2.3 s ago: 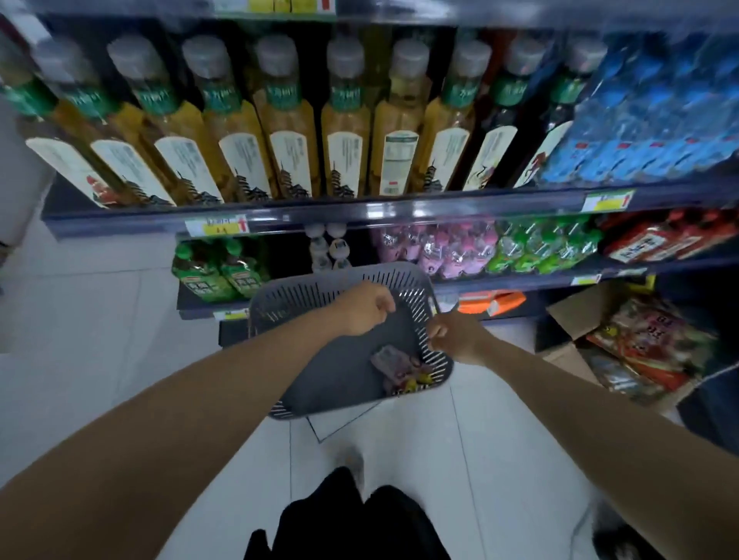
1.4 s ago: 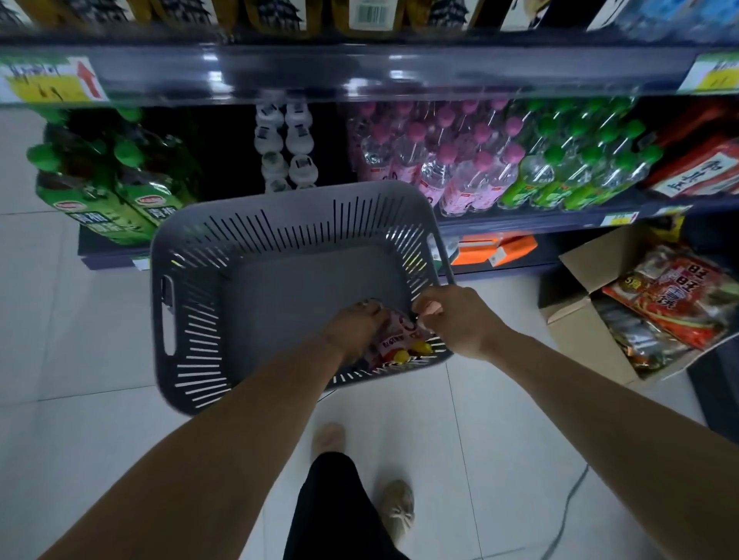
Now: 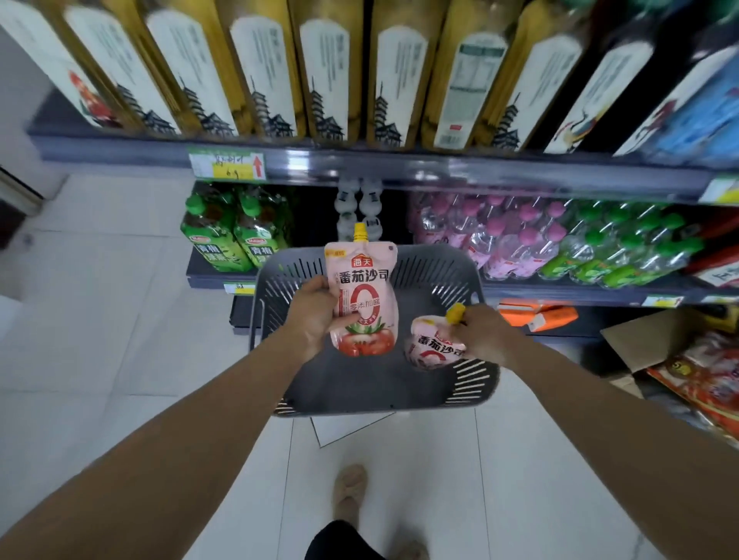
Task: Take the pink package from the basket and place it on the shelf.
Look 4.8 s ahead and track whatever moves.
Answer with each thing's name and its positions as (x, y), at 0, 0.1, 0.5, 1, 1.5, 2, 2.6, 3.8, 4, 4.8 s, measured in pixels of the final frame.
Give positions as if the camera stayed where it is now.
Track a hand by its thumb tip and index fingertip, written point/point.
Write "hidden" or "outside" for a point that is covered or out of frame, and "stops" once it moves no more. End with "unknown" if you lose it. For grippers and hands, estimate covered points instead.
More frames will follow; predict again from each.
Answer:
pink ketchup pouch with yellow cap: (363, 297) (364, 279) (445, 58) hidden hidden hidden hidden hidden hidden hidden
pink ketchup pouch with yellow cap: (435, 341) (451, 320) (686, 125) hidden hidden hidden hidden hidden hidden hidden
left hand: (341, 296)/(349, 291) (339, 273)/(346, 270) (375, 39)/(391, 26) unknown
right hand: (439, 328)/(454, 340) (453, 301)/(470, 313) (678, 60)/(709, 96) unknown

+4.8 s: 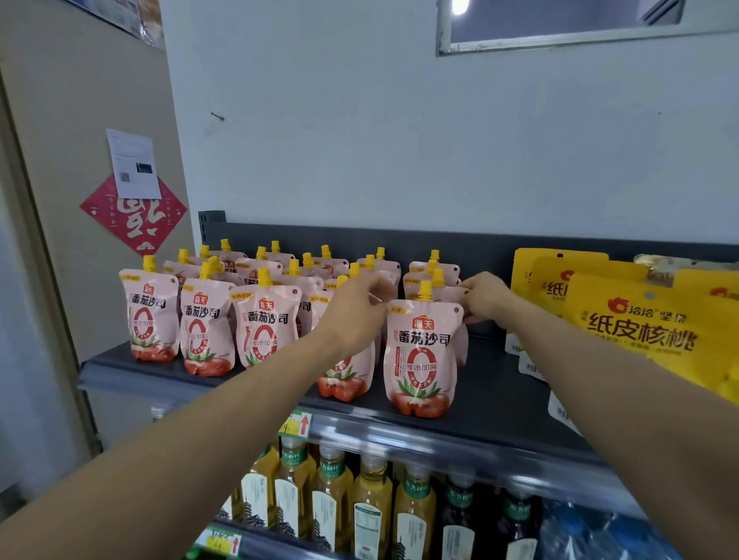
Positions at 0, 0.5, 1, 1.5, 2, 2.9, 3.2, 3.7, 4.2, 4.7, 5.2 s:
pink ketchup pouch with yellow cap: (450, 312) (459, 318) (453, 316) (450, 324) hidden hidden (455, 329) (472, 203) (456, 207) (454, 209) (455, 214)
left hand: (383, 298)/(396, 284) (397, 292)/(414, 283) (389, 291)/(407, 281) (391, 306)/(400, 288) (403, 321)/(404, 299) (394, 318)/(406, 317) (396, 315)/(405, 313) (408, 240)/(400, 231) (425, 244)/(415, 240) (421, 255)/(416, 258) (404, 247)/(416, 247)
right hand: (460, 310)/(456, 302) (456, 325)/(452, 316) (451, 330)/(445, 323) (474, 337)/(453, 318) (474, 338)/(450, 317) (442, 341)/(428, 338) (454, 318)/(448, 320) (495, 215)/(499, 210) (481, 211)/(471, 210) (451, 209)/(455, 201) (450, 208)/(460, 201)

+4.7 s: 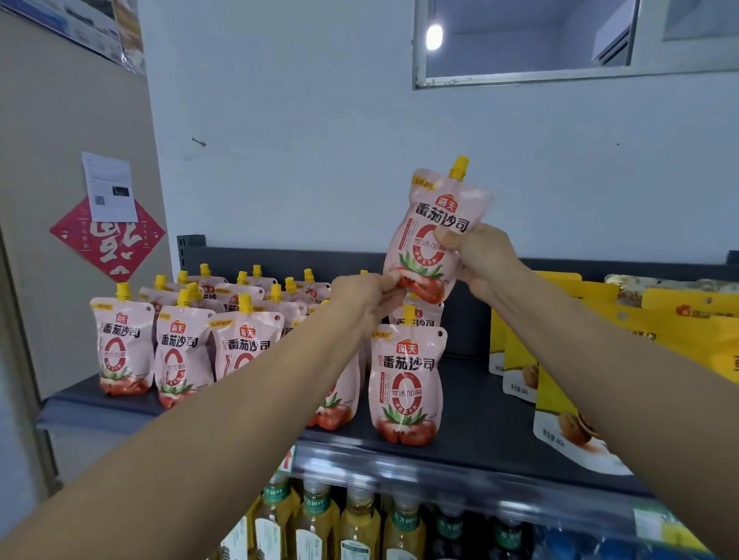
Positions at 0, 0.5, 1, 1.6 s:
pink ketchup pouch with yellow cap: (434, 234) (435, 239) (449, 279) (431, 332)
left hand: (403, 279)/(399, 282) (387, 271)/(398, 271) (394, 293)/(394, 283) (386, 330)/(393, 326)
right hand: (431, 234)/(434, 226) (430, 233)/(439, 227) (447, 277)/(449, 262) (426, 339)/(419, 331)

